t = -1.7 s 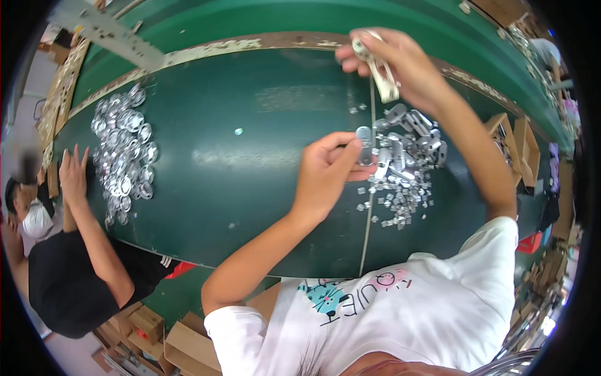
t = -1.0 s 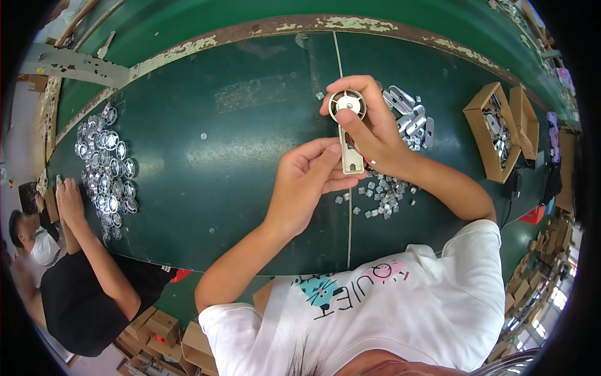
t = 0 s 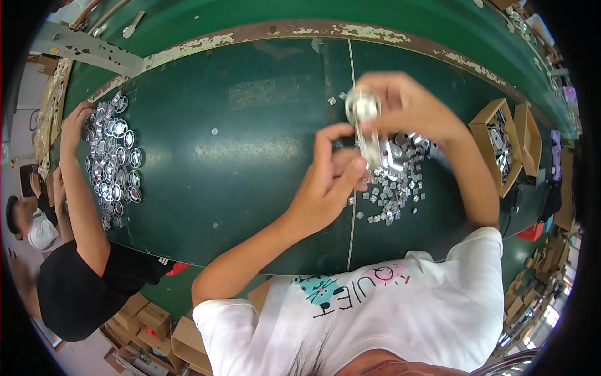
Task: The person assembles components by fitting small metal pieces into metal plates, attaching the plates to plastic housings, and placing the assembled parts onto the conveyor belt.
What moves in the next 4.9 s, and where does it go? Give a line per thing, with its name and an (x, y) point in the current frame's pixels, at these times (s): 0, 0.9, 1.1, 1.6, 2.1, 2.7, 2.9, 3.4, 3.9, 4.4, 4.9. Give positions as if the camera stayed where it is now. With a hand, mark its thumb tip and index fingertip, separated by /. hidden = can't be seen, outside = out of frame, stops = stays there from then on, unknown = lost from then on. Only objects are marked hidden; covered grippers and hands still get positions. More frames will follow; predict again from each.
cream plastic fan housing: (365, 127) hidden hidden hidden hidden (506, 29) stops
cream plastic fan housing: (133, 25) (133, 25) (133, 25) (133, 25) (133, 25) (133, 25) (133, 25) outside (361, 137) (363, 142) (356, 145)
oval silver metal plate: hidden (360, 140) (357, 140) (352, 145) (358, 154) (353, 151) (361, 154) (361, 148) hidden hidden hidden
small square metal piece: hidden hidden hidden (370, 144) (352, 143) hidden hidden hidden hidden hidden hidden
left hand: (359, 156)/(347, 132) (345, 156)/(343, 152) (346, 151)/(342, 151) (345, 152)/(338, 146) (350, 148)/(357, 137) (350, 149)/(354, 141) (355, 156)/(360, 147) (357, 143)/(364, 132) (345, 144)/(359, 141) (360, 158)/(369, 151) (364, 156)/(346, 124)
right hand: (361, 129)/(353, 111) (387, 166)/(389, 158) (383, 168)/(380, 160) (374, 153)/(372, 142) (370, 154)/(362, 146) (296, 33)/(287, 16) (214, 7)/(172, 8) outside (341, 127)/(344, 105) (349, 138)/(343, 104) (363, 134)/(357, 110)

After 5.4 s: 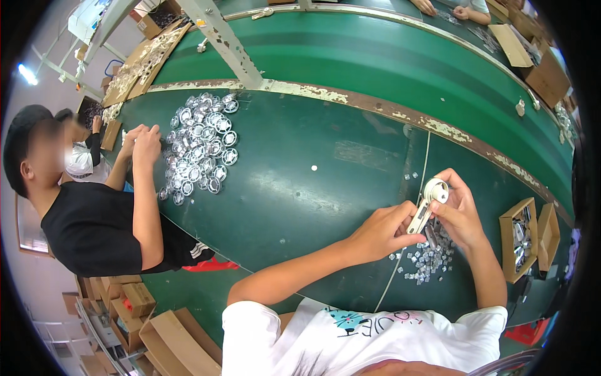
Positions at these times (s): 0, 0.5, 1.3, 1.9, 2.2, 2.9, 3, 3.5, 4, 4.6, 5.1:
cream plastic fan housing: (427, 206) (437, 204) hidden hidden hidden hidden hidden hidden hidden hidden (533, 118)
oval silver metal plate: hidden hidden hidden hidden (408, 199) (406, 195) (404, 204) (410, 210) (410, 209) (412, 213) (414, 220)
small square metal piece: hidden hidden hidden hidden hidden (429, 201) (422, 203) (413, 207) (411, 207) (413, 208) hidden
left hand: (421, 241)/(418, 217) (420, 244)/(415, 225) (410, 231)/(424, 222) (407, 237)/(418, 231) (403, 211)/(400, 207) (401, 198)/(402, 194) (400, 204)/(400, 199) (407, 206)/(409, 203) (407, 209)/(409, 202) (410, 215)/(408, 205) (415, 214)/(411, 210)
right hand: (430, 204)/(436, 185) (427, 210)/(433, 188) (456, 73)/(459, 73) (424, 228)/(423, 222) (427, 230)/(423, 220) (431, 206)/(434, 199) (426, 209)/(425, 200) (418, 212)/(417, 204) (416, 213)/(417, 201) (418, 209)/(421, 200) (418, 214)/(421, 201)

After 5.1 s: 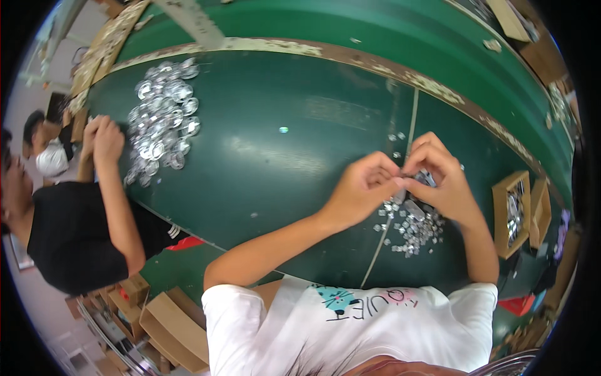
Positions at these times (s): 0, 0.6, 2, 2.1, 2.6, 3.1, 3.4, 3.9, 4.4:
cream plastic fan housing: outside outside (367, 14) (358, 15) (430, 176) (415, 175) (415, 173) (418, 174) (424, 164)
oval silver metal plate: (401, 188) hidden (391, 170) (397, 169) (392, 169) hidden hidden hidden hidden
left hand: (401, 182)/(397, 177) (340, 158)/(339, 146) (395, 164)/(390, 157) (399, 161)/(395, 154) (391, 161)/(386, 156) (387, 170)/(391, 166) (387, 174)/(393, 172) (392, 181)/(394, 171) (385, 168)/(382, 152)
right hand: (405, 182)/(409, 167) (266, 12)/outside (359, 21)/(366, 2) (351, 15)/outside (421, 142)/(417, 108) (394, 161)/(400, 134) (391, 160)/(397, 135) (389, 164)/(397, 135) (404, 154)/(397, 135)

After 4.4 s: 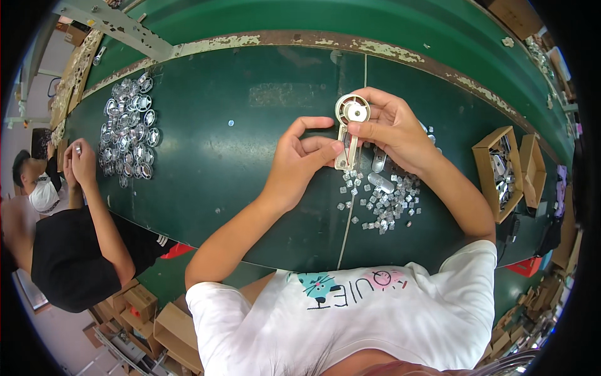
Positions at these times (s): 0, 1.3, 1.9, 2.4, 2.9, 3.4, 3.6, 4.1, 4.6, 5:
cream plastic fan housing: (349, 132) (356, 139) (342, 134) (299, 145) (285, 127) outside stops
left hand: (337, 144)/(334, 128) (364, 190)/(349, 151) (353, 176)/(347, 163) (363, 162)/(363, 128) (356, 146)/(330, 100) (366, 177)/(374, 156) (365, 184)/(369, 174) (374, 195)/(380, 188) (372, 189)/(363, 186) (365, 177)/(366, 170)
right hand: (352, 126)/(344, 107) (355, 141)/(353, 112) (356, 132)/(357, 106) (361, 112)/(357, 79) (336, 78)/(329, 58) (354, 82)/(343, 64) (379, 131)/(371, 118) (387, 137)/(382, 128) (391, 131)/(387, 123) (398, 131)/(394, 124)

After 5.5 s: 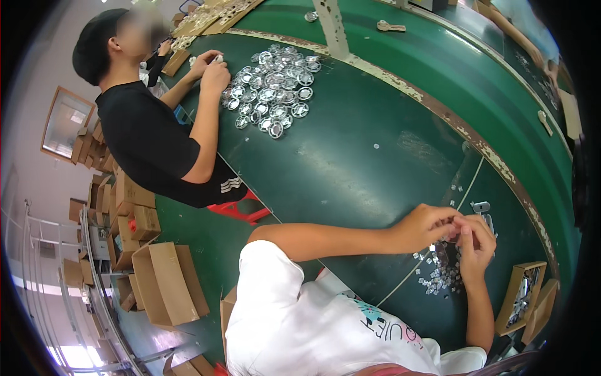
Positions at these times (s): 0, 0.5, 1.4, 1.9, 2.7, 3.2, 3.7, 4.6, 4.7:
cream plastic fan housing: (390, 26) (390, 26) (390, 26) (390, 26) (390, 26) (390, 26) (455, 80) (476, 200) (474, 199)
oval silver metal plate: hidden (444, 197) (443, 210) (444, 222) (444, 226) (437, 232) (440, 231) hidden hidden
left hand: (452, 232)/(460, 221) (445, 200)/(449, 195) (442, 212)/(445, 207) (442, 222)/(444, 219) (441, 225)/(442, 225) (436, 231)/(435, 232) (442, 227)/(439, 231) (441, 211)/(446, 217) (440, 213)/(446, 219)
right hand: (461, 227)/(459, 217) (448, 230)/(450, 222) (457, 224)/(460, 221) (446, 231)/(452, 226) (444, 231)/(448, 228) (476, 184)/(486, 161) (447, 77)/(446, 63) (452, 199)/(465, 188) (450, 199)/(463, 187)

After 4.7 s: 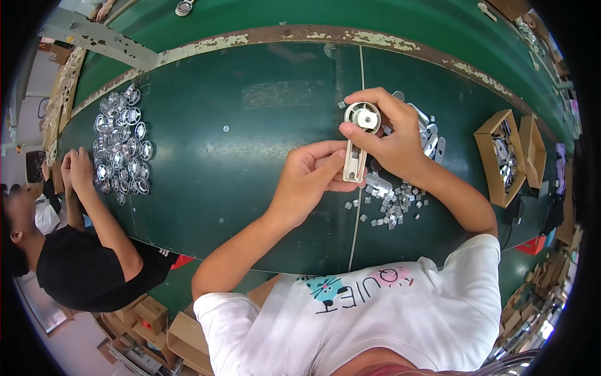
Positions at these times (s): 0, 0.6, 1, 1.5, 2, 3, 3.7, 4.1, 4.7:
cream plastic fan housing: (358, 141) (361, 145) (379, 135) (421, 151) (435, 143) (458, 144) outside stops
left hand: (344, 149)/(359, 147) (351, 154)/(359, 151) (343, 152)/(347, 150) (327, 145)/(327, 149) (329, 166)/(322, 162) (342, 167)/(327, 125) (367, 207)/(388, 189) (364, 202)/(378, 194) (364, 195)/(382, 186)
right hand: (344, 128)/(353, 102) (344, 133)/(349, 108) (354, 139)/(349, 131) (337, 140)/(336, 134) (347, 121)/(344, 118) (341, 133)/(329, 106) (333, 124)/(332, 113) (363, 132)/(364, 129) (376, 120)/(371, 111)

